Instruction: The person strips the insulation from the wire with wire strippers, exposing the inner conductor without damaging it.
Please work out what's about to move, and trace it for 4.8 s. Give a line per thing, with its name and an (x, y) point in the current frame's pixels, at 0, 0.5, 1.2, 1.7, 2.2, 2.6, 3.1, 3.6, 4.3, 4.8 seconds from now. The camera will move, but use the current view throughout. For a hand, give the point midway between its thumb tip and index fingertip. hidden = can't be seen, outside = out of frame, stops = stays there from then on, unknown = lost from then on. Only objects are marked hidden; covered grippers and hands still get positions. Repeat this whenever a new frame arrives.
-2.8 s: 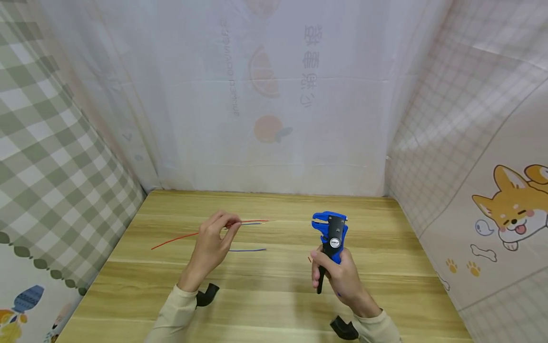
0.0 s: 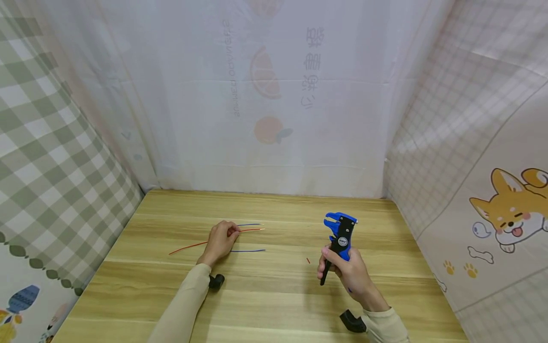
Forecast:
short blue wire: (245, 251) (245, 251) (245, 251) (245, 251) (245, 251) (245, 251) (245, 251) (245, 256) (247, 231) (253, 222)
left hand: (243, 233) (242, 234) (242, 234) (243, 235) (242, 236) (244, 247) (248, 255) (246, 259) (249, 236) (253, 226)

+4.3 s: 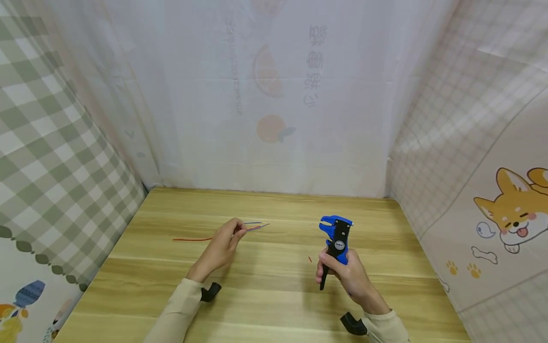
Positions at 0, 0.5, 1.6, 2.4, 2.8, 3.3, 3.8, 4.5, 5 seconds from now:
blue and black wire stripper: (338, 246) (336, 246) (327, 247) (323, 248) stops
short blue wire: (249, 230) (255, 221) (272, 218) (280, 221) stops
left hand: (251, 234) (254, 224) (269, 223) (277, 226) stops
right hand: (326, 259) (323, 260) (315, 263) (311, 265) (310, 265) stops

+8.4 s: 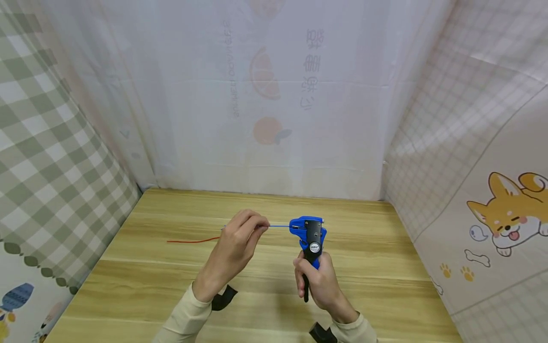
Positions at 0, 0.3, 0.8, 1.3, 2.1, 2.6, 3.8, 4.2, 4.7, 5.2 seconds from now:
blue and black wire stripper: (313, 248) (313, 248) (313, 248) (313, 248) (314, 248) (331, 245) (333, 234) (324, 229) (315, 221) (305, 217)
short blue wire: (275, 226) (275, 226) (274, 226) (274, 226) (271, 225) (251, 219) (240, 231) (242, 232) (243, 235) (242, 238)
left hand: (272, 229) (271, 228) (271, 229) (271, 229) (266, 227) (250, 223) (243, 235) (245, 237) (247, 240) (246, 242)
right hand: (300, 266) (301, 267) (301, 268) (301, 268) (305, 268) (317, 260) (319, 242) (312, 235) (307, 229) (301, 226)

